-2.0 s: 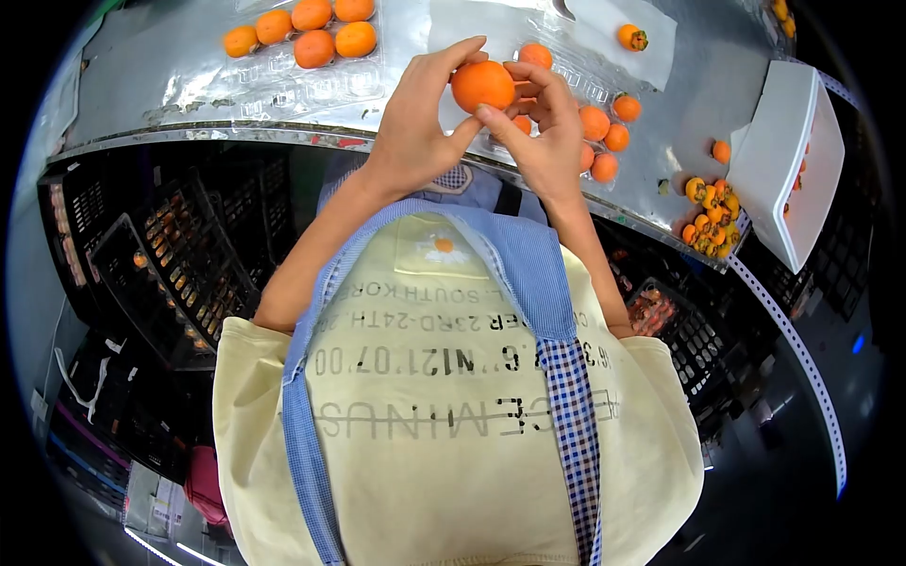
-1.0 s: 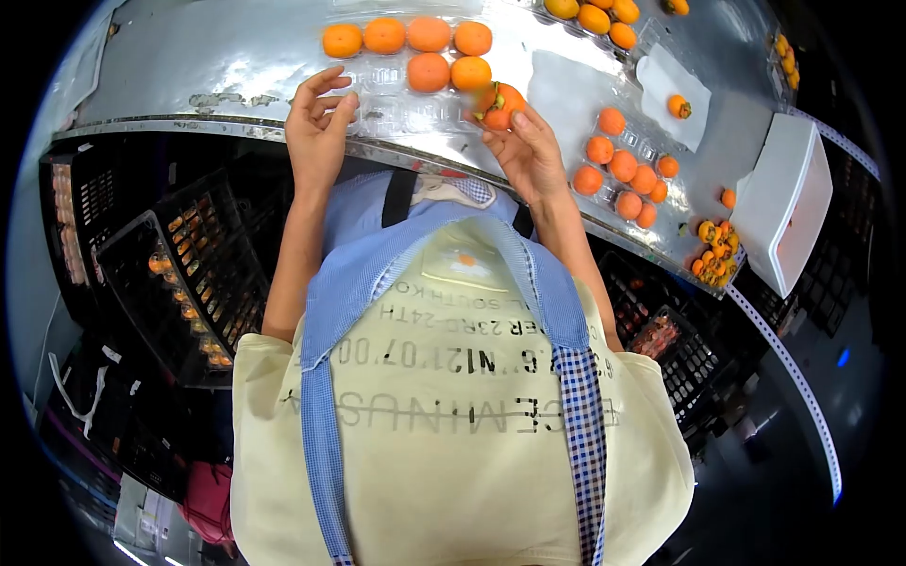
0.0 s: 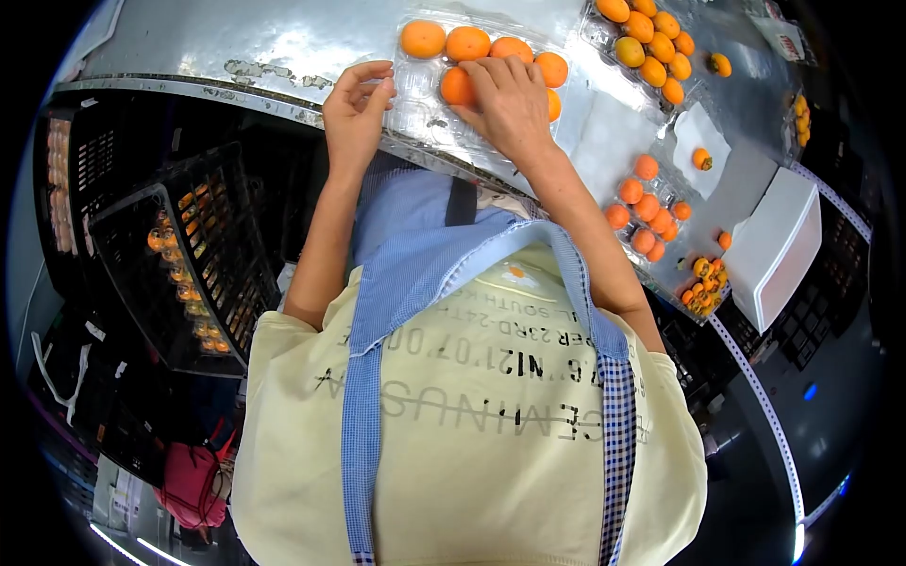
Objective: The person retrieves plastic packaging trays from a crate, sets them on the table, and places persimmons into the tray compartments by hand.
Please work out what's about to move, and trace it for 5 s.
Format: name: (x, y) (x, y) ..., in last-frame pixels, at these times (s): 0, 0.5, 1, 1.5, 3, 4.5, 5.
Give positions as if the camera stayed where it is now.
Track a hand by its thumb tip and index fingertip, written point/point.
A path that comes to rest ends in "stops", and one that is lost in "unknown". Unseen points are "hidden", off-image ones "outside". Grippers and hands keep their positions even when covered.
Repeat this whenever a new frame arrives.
orange persimmon: (617, 216) (617, 216) (617, 216) (617, 216) (651, 223) (718, 229) hidden
left hand: (392, 83)/(387, 66) (420, 79)/(417, 65) (570, 132)/(571, 117) (628, 179)/(618, 178) (666, 239)/(663, 205) (671, 233)/(669, 215) (657, 222)/(655, 211)
right hand: (460, 105)/(466, 70) (483, 114)/(497, 73) (622, 228)/(643, 221) (619, 228)/(642, 218) (656, 255)/(688, 233) (723, 240)/(724, 229) (741, 245)/(743, 236)

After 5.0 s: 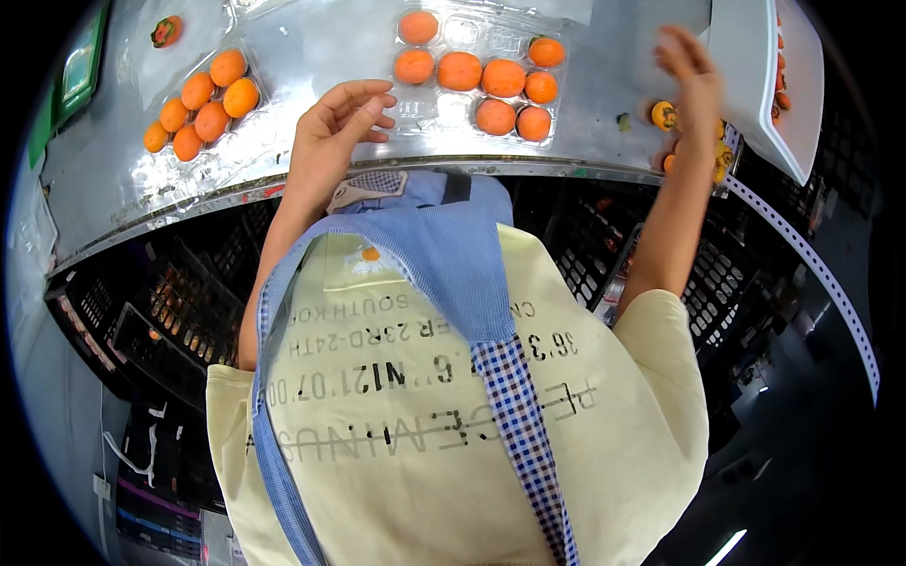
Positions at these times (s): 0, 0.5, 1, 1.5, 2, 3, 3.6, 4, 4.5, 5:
orange persimmon: (534, 123) (534, 123) (532, 124) (537, 126) (472, 117) (429, 109) (447, 99) (770, 83) hidden hidden
left hand: (379, 103)/(387, 87) (383, 112)/(393, 99) (384, 120)/(394, 104) (387, 120)/(395, 108) (430, 110)/(456, 95) (419, 134)/(408, 77) (419, 134)/(405, 73) (367, 104)/(356, 73) (362, 102)/(358, 79) (366, 101)/(364, 84)
right hand: (668, 42)/(669, 28) (517, 105)/(535, 82) (522, 142)/(545, 110) (530, 139)/(551, 113) (480, 148)/(489, 80) (455, 112)/(439, 83) (457, 120)/(462, 70) (783, 94)/(774, 77) (562, 54)/(571, 25) (488, 132)/(506, 101)

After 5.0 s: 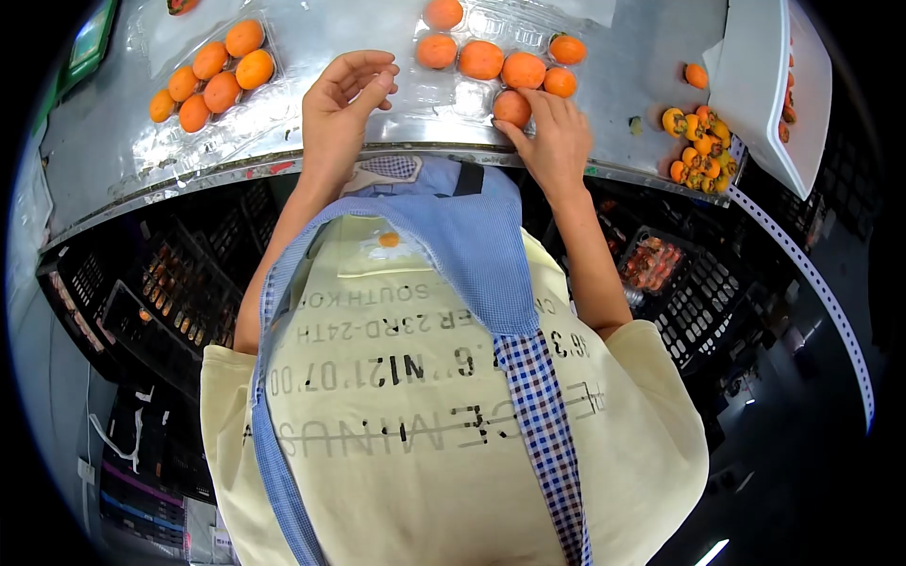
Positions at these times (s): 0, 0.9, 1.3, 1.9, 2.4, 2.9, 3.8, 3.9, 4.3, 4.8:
orange persimmon: (511, 109) (777, 101) hidden hidden hidden hidden hidden hidden hidden hidden
orange persimmon: (524, 71) (524, 71) (524, 71) (531, 62) (445, 67) (421, 59) (414, 66) (413, 64) (407, 66) (407, 72)
left hand: (392, 76)/(390, 60) (391, 80)/(391, 66) (389, 73)/(391, 61) (415, 77)/(422, 59) (419, 49)/(445, 39) (423, 70)/(414, 32) (429, 104)/(403, 33) (426, 105)/(403, 32) (421, 101)/(396, 33) (412, 102)/(404, 41)
right hand: (506, 122)/(527, 92) (782, 112)/(769, 93) (628, 43)/(631, 21) (525, 86)/(540, 50) (451, 77)/(452, 43) (468, 50)/(453, 24) (466, 55)/(421, 63) (465, 52)/(419, 58) (459, 52)/(434, 38) (405, 103)/(418, 41)

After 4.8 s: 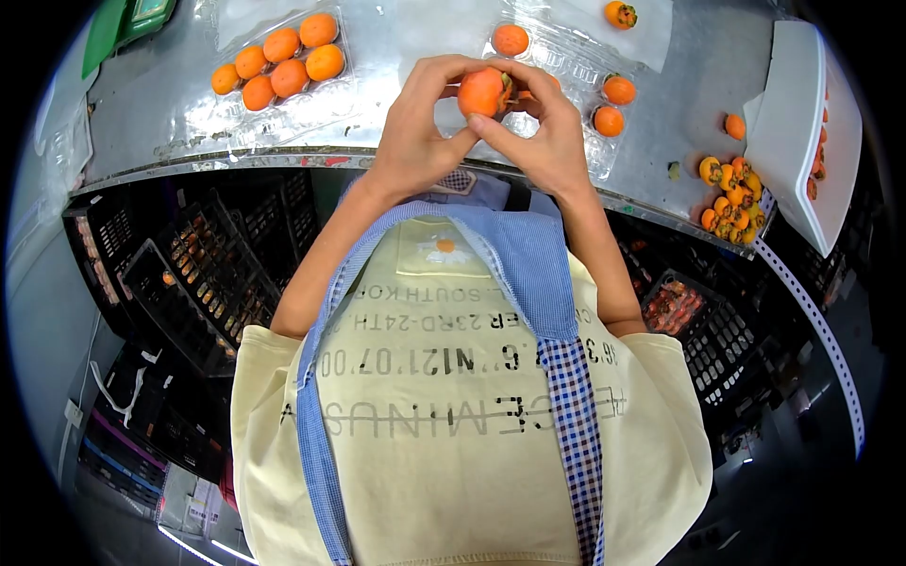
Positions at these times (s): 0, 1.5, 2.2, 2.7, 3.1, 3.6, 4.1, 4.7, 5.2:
orange persimmon: (484, 93) (393, 114) (293, 133) (346, 117) (428, 102) (851, 210) hidden hidden hidden
orange persimmon: (510, 40) (510, 40) (510, 40) (510, 40) (510, 40) (510, 40) (510, 40) (510, 40) (483, 58)
left hand: (479, 121)/(481, 64) (407, 152)/(397, 78) (296, 166)/(305, 98) (350, 154)/(357, 79) (442, 142)/(430, 63) (479, 115)/(481, 85) (470, 106)/(474, 83) (462, 95)/(466, 71) (491, 84)/(478, 32)
right hand: (474, 121)/(493, 65) (419, 92)/(415, 87) (300, 104)/(312, 106) (362, 89)/(368, 91) (405, 123)/(434, 73) (847, 193)/(855, 216) (558, 64)/(567, 45) (509, 47)/(517, 28) (509, 52)/(477, 57)

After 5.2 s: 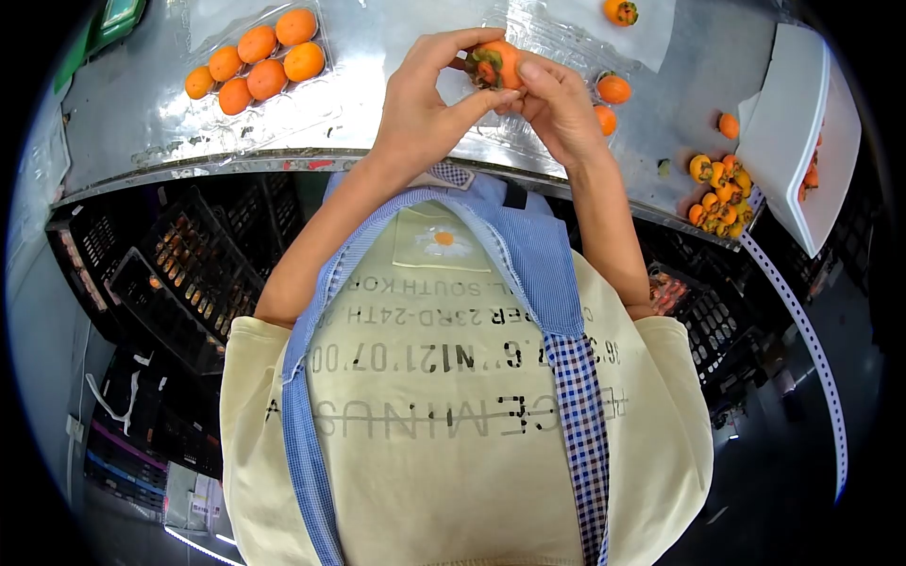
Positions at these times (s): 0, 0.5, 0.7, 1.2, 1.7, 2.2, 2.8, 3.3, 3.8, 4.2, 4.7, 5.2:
orange persimmon: (495, 65) (425, 53) (427, 76) (443, 99) (454, 96) (828, 175) hidden hidden hidden hidden hidden hidden
orange persimmon: (535, 89) (522, 87) (515, 87) (522, 92) (448, 47) (447, 62) (452, 78) (465, 86) (442, 87) (436, 83) (437, 89) (442, 89)
left hand: (503, 95)/(492, 36) (432, 68)/(423, 36) (425, 80)/(433, 55) (491, 111)/(490, 63) (407, 37)/(466, 48) (395, 45)/(460, 56) (412, 55)/(471, 91) (454, 102)/(464, 69) (443, 125)/(429, 65) (429, 110)/(424, 59) (418, 99)/(421, 66) (402, 89)/(414, 69)
right hand: (526, 62)/(486, 62) (532, 103)/(543, 67) (518, 106)/(528, 70) (554, 80)/(509, 87) (461, 122)/(479, 81) (832, 192)/(811, 142) (451, 97)/(443, 53) (498, 65)/(471, 37) (451, 104)/(453, 65) (454, 88)/(444, 70) (447, 92)/(429, 73) (459, 85)/(433, 74)

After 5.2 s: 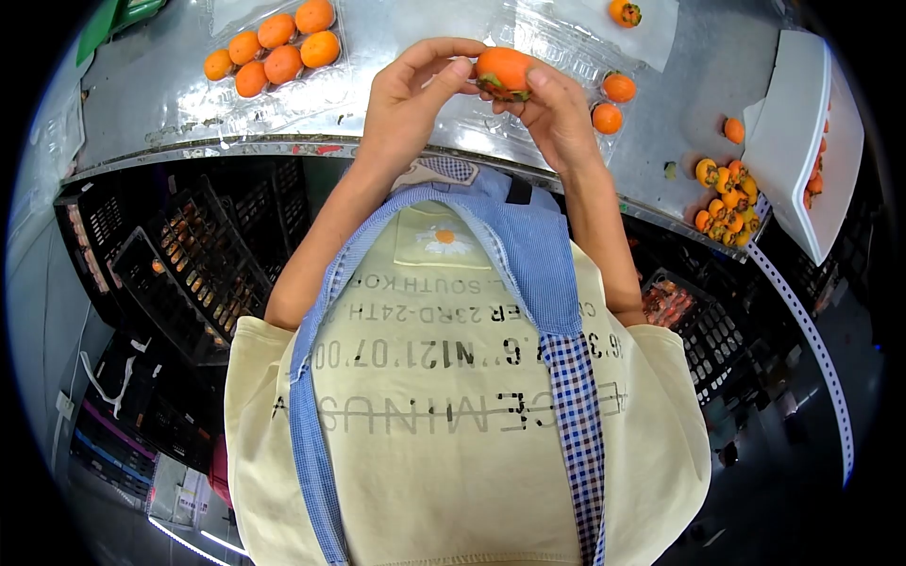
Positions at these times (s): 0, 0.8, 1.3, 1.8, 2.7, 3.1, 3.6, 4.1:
orange persimmon: (505, 74) (485, 60) (442, 68) (310, 85) (231, 94) (239, 83) (239, 78) (246, 53)
left hand: (470, 66)/(481, 48) (453, 44)/(479, 46) (459, 81)/(445, 47) (273, 85)/(315, 43) (201, 94)/(237, 62) (209, 78)/(243, 58) (208, 68)/(236, 53) (189, 73)/(242, 43)
right hand: (528, 70)/(494, 58) (476, 97)/(501, 33) (448, 110)/(461, 38) (418, 107)/(413, 60) (227, 125)/(238, 59) (230, 97)/(247, 52) (252, 82)/(264, 46) (258, 70)/(278, 25)

